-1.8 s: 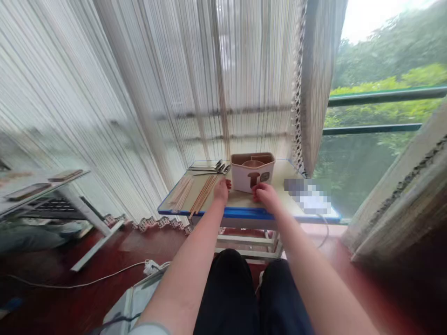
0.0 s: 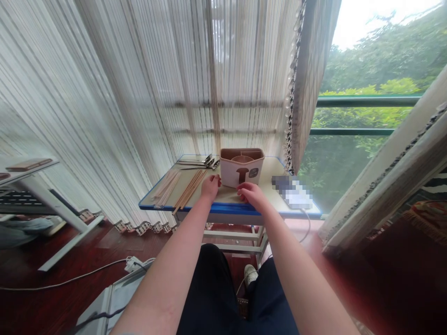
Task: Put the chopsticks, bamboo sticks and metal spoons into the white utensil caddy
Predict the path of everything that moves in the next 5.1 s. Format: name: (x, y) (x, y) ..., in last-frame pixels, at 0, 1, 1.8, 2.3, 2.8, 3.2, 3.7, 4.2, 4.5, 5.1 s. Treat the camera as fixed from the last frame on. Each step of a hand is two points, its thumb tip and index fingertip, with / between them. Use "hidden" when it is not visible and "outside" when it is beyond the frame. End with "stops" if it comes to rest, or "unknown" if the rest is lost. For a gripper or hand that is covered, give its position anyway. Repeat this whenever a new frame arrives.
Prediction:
brown wooden chopstick: hidden hidden hidden hidden hidden (194, 191) (194, 196) (198, 197) (214, 139) (245, 113)
left hand: (218, 175)/(221, 181) (218, 175)/(220, 181) (220, 176)/(221, 181) (221, 178)/(222, 182) (183, 157)/(192, 165) (191, 164)/(194, 172) (188, 163)/(194, 172) (188, 162)/(193, 171) (181, 148)/(194, 158) (245, 139)/(244, 143)
right hand: (241, 193)/(237, 190) (241, 192)/(238, 190) (242, 191)/(238, 189) (240, 191)/(237, 190) (202, 185)/(196, 183) (201, 186)/(197, 185) (203, 187)/(198, 190) (204, 182)/(201, 183) (204, 151)/(201, 152) (239, 122)/(238, 127)

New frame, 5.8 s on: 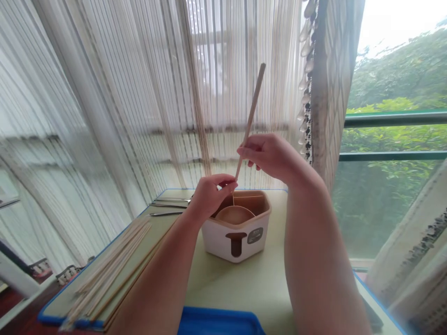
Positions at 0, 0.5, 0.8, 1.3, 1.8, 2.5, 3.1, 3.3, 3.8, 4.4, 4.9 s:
brown wooden chopstick: (249, 126) (235, 144) (242, 155) (239, 161) (235, 166) (235, 170) (235, 176) (234, 176) (234, 176) (234, 178) (236, 181)
left hand: (237, 185)/(239, 181) (238, 191)/(241, 191) (237, 190)/(239, 189) (235, 190)/(235, 191) (235, 191)/(235, 192) (236, 189)/(237, 190) (235, 189)/(237, 190) (235, 190)/(237, 191) (237, 190)/(239, 188) (236, 192)/(236, 193) (235, 190)/(236, 191)
right hand: (237, 151)/(242, 158) (234, 164)/(236, 168) (238, 171)/(237, 172) (236, 157)/(236, 158) (233, 155)/(234, 156) (235, 160)/(233, 161) (229, 161)/(231, 159) (228, 157)/(228, 157) (226, 158)/(229, 159) (230, 160)/(232, 165) (232, 166)/(234, 168)

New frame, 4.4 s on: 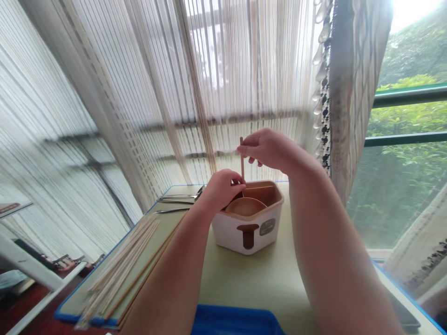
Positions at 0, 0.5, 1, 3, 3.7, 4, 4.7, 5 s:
brown wooden chopstick: hidden hidden hidden hidden hidden hidden (158, 257) (170, 275)
left hand: (245, 184)/(245, 186) (244, 183)/(245, 184) (213, 169)/(218, 163) (144, 286)/(153, 272) (155, 279)/(151, 263) unknown
right hand: (237, 150)/(240, 155) (240, 156)/(242, 159) (242, 164)/(242, 166) (211, 279)/(205, 263) (210, 282)/(208, 266) (214, 283)/(211, 256) (214, 284)/(214, 251) (210, 288)/(218, 241)

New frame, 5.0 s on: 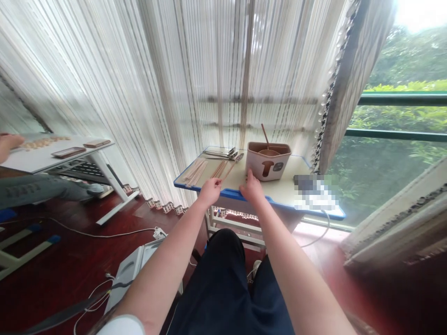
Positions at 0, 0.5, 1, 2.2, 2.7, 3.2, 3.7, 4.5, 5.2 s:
brown wooden chopstick: (265, 138) (265, 138) (265, 138) (273, 128) (271, 134) stops
brown wooden chopstick: (228, 173) (238, 182) (249, 160) (300, 115) (274, 130) (273, 132) (271, 132) stops
left hand: (221, 184)/(224, 180) (230, 196)/(232, 194) (229, 163)/(232, 168) (275, 129)/(274, 133) (273, 132)/(272, 132) (276, 130)/(273, 130) (274, 125)/(272, 126) (275, 130)/(272, 128) (273, 111)/(265, 102)
right hand: (243, 185)/(249, 167) (238, 186)/(234, 180) (245, 166)/(243, 166) (285, 132)/(287, 129) (275, 142)/(275, 142) (277, 141)/(275, 144) (279, 141)/(276, 143) (279, 141)/(276, 144) (282, 140)/(280, 140)

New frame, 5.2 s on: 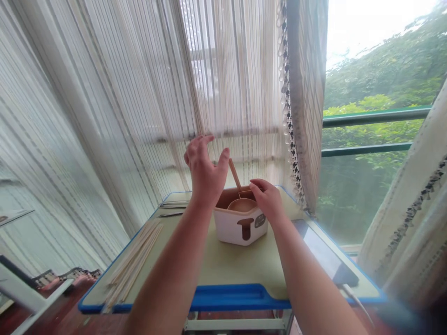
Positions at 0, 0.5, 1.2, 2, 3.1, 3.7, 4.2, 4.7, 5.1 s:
brown wooden chopstick: hidden hidden (174, 242) (170, 257) (178, 254) (157, 254) (166, 261) (195, 205) (228, 149)
left hand: (228, 152)/(215, 141) (179, 229)/(176, 220) (171, 264)/(173, 256) (171, 264)/(176, 257) (134, 294)/(147, 280) (131, 275)/(140, 257) (129, 288)/(141, 267) (183, 205)/(190, 195) (223, 132)/(220, 133)
right hand: (253, 183)/(251, 181) (217, 237)/(214, 224) (194, 246)/(196, 248) (210, 231)/(204, 240) (191, 253)/(191, 240) (188, 257)/(184, 252) (189, 257)/(186, 253) (202, 239)/(197, 235) (239, 178)/(235, 178)

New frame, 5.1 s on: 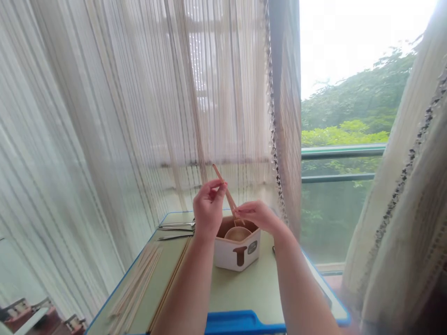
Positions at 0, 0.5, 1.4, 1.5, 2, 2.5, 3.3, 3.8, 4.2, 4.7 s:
brown wooden chopstick: (228, 191) (230, 183) (234, 195) (234, 196) (233, 202) (233, 204) (237, 203) stops
left hand: (225, 185)/(222, 182) (230, 181)/(228, 179) (232, 189)/(231, 188) (232, 188)/(231, 188) (229, 189)/(228, 188) (230, 199)/(227, 195) (234, 192)/(232, 191) (237, 190)/(235, 189) (238, 193)/(237, 192) (236, 193)/(235, 188)
right hand: (236, 215)/(233, 214) (234, 203)/(231, 202) (240, 211)/(237, 212) (240, 213)/(238, 214) (242, 215)/(239, 215) (241, 212)/(238, 211) (241, 210)/(239, 210) (240, 211)/(239, 211) stops

